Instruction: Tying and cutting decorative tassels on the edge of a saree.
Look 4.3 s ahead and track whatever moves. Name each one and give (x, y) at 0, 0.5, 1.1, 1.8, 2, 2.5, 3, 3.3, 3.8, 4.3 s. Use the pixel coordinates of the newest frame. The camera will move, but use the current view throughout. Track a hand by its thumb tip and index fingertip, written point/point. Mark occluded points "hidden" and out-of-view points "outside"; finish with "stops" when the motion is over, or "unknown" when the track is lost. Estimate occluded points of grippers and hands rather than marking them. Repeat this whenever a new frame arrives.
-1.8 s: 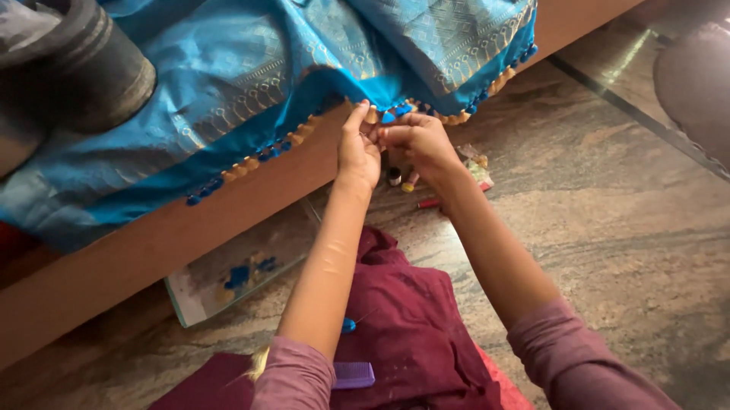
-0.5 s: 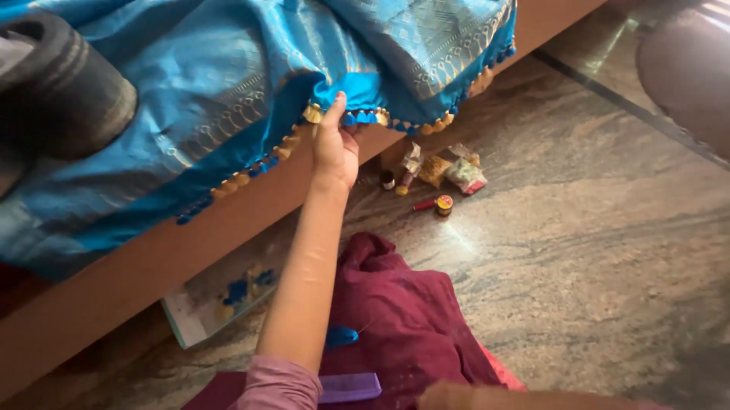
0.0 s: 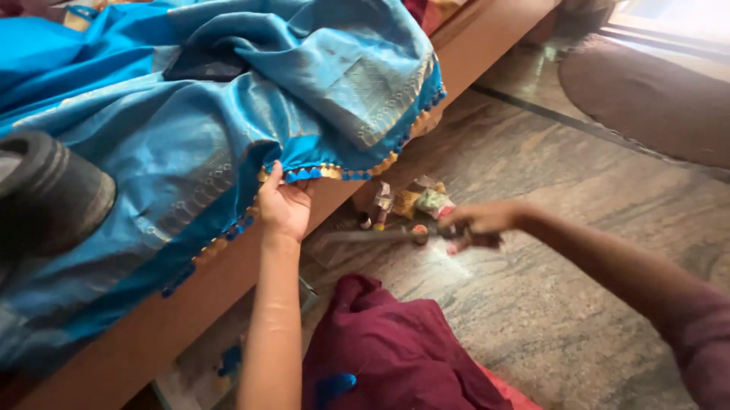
large black-handled scissors: (416, 235) (420, 193) (407, 179) (405, 182) (414, 216) (428, 287) (442, 356) (450, 396) stops
left hand: (275, 161)/(288, 153) (274, 161)/(293, 150) (277, 163)/(296, 153) (277, 167)/(292, 156) (279, 167)/(293, 155) (284, 168)/(296, 160) (290, 167)/(302, 160) (301, 164)/(304, 161) (305, 166)/(303, 163) (295, 166)/(304, 161)
right hand: (449, 257)/(456, 251) (440, 218)/(437, 212) (427, 203)/(431, 196) (430, 205)/(440, 197) (451, 228)/(451, 226) outside/(462, 408) outside (331, 252)/(323, 246) (325, 170)/(324, 169) (357, 151)/(348, 155)

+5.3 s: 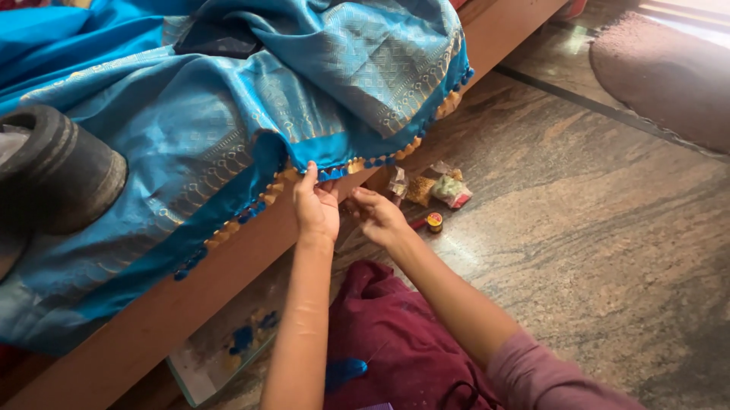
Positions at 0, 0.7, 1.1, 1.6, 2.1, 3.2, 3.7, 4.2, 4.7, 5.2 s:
blue silk saree with tassels: (253, 120) (261, 112) (252, 112) (255, 118) (249, 121) (247, 120) (242, 119) (237, 122) stops
left hand: (310, 164)/(316, 157) (295, 166)/(303, 159) (308, 161)/(323, 157) (325, 137)/(332, 132) (291, 127)/(300, 126) (274, 156)/(287, 148) (324, 112)/(336, 100) (279, 120)/(290, 106) (253, 137)/(275, 118) (221, 149)/(238, 140)
right hand: (356, 190)/(354, 188) (403, 126)/(369, 131) (378, 128)/(362, 131) (374, 130)/(357, 132) (395, 98)/(387, 101) (417, 68)/(398, 70) (381, 94)/(364, 96) (398, 81)/(387, 88) (428, 87)/(418, 92) (441, 87)/(430, 87)

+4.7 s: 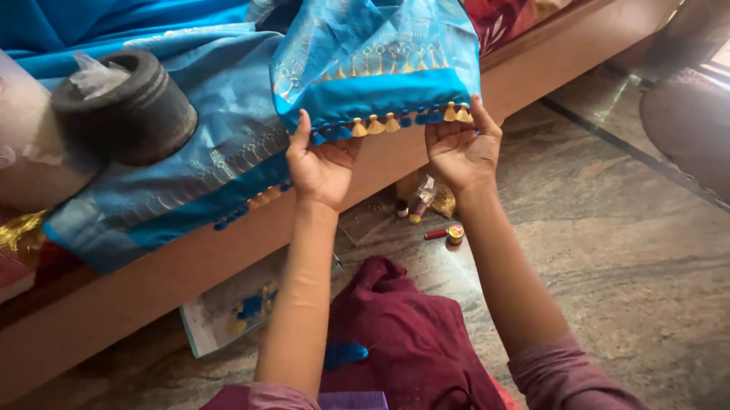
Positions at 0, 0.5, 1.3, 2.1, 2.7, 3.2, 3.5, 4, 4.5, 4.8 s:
blue silk saree with tassels: (291, 91) (286, 93) (285, 95) (280, 94) (278, 97) (277, 96) (277, 96) (278, 97) (280, 97) (277, 91)
left hand: (301, 112)/(323, 98) (266, 119)/(282, 115) (240, 127)/(255, 121) (241, 141)/(253, 133) (237, 141)/(241, 133) (235, 141)/(241, 131) (224, 141)/(240, 124) (213, 137)/(239, 111) (236, 124)/(268, 91) (273, 117)/(298, 99)
right hand: (477, 94)/(466, 96) (489, 95)/(477, 95) (498, 107)/(487, 106) (488, 113)/(472, 108) (488, 127)/(475, 126) (489, 127)/(478, 126) (490, 127)/(477, 126) (502, 122)/(489, 122) (516, 127)/(497, 127) (444, 174)/(429, 171)

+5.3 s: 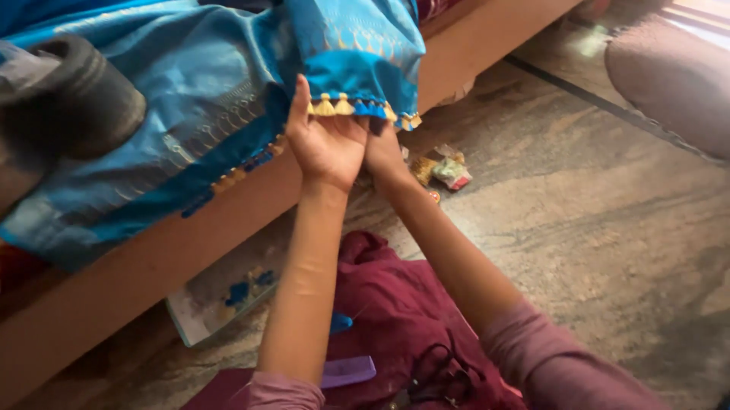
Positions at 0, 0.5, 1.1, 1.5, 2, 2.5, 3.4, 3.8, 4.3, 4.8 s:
left hand: (298, 80)/(325, 61) (305, 74)/(334, 53) (302, 85)/(348, 59) (297, 94)/(346, 66) (310, 97)/(362, 79) (312, 99)/(366, 77) (303, 115)/(357, 93) (309, 114)/(355, 93) (294, 126)/(337, 95) (286, 142)/(320, 117)
right hand: (359, 108)/(364, 97) (432, 71)/(399, 65) (503, 47)/(438, 30) (541, 46)/(475, 26) (421, 124)/(353, 116) (435, 67)/(407, 68) (476, 85)/(433, 77) (413, 78)/(374, 86) (434, 49)/(416, 51) (451, 60)/(439, 61)

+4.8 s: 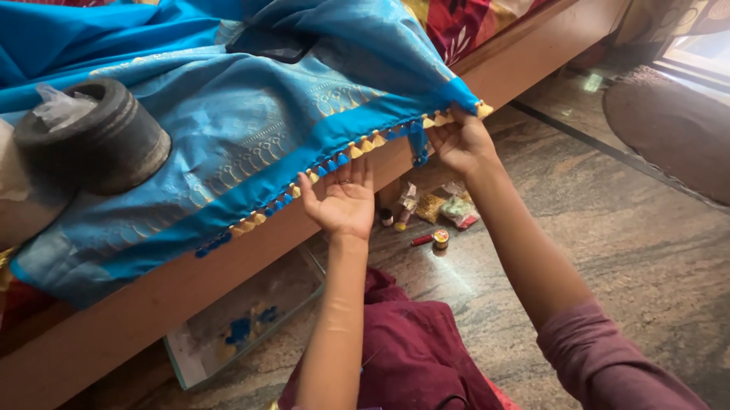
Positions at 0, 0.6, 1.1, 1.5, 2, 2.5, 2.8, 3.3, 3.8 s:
blue silk saree with tassels: (276, 116) (286, 115) (295, 115) (294, 116) (274, 122) (242, 137) (71, 380) stops
blue thread bundle on a needle: (353, 373) (353, 373) (353, 373) (353, 373) (353, 373) (353, 373) (353, 373) (334, 371) outside
left hand: (298, 174)/(330, 150) (288, 183)/(320, 156) (277, 200)/(310, 173) (251, 222)/(280, 191) (182, 270)/(207, 235) (214, 254)/(225, 248) (267, 279)/(273, 268) outside outside
right hand: (455, 99)/(443, 99) (464, 103)/(451, 105) (464, 109)/(452, 109) (467, 107)/(457, 107) (468, 108)/(458, 108) (426, 157)/(421, 157) (395, 290)/(393, 294) (398, 356)/(401, 347) outside

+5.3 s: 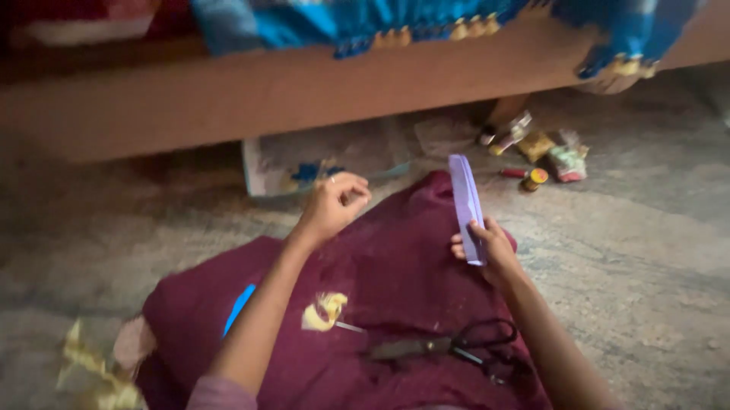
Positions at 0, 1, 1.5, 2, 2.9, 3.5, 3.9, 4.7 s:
purple comb: (467, 210) (535, 195) (564, 218) (465, 219) (421, 255) (444, 214) (492, 196) (488, 217)
gold thread bundle on a needle: hidden (463, 195) (494, 145) (483, 230) (462, 236) (436, 244) stops
left hand: (366, 199)/(367, 195) (454, 171)/(459, 170) (498, 117)/(499, 119) (451, 253)/(449, 251) (418, 267)/(424, 259) (402, 268)/(404, 255) stops
right hand: (472, 224)/(468, 219) (532, 235)/(530, 229) (562, 248)/(558, 243) (502, 256)/(505, 242) (477, 272)/(468, 257) (486, 248)/(479, 228) (493, 235)/(497, 229) (506, 257)/(503, 251)

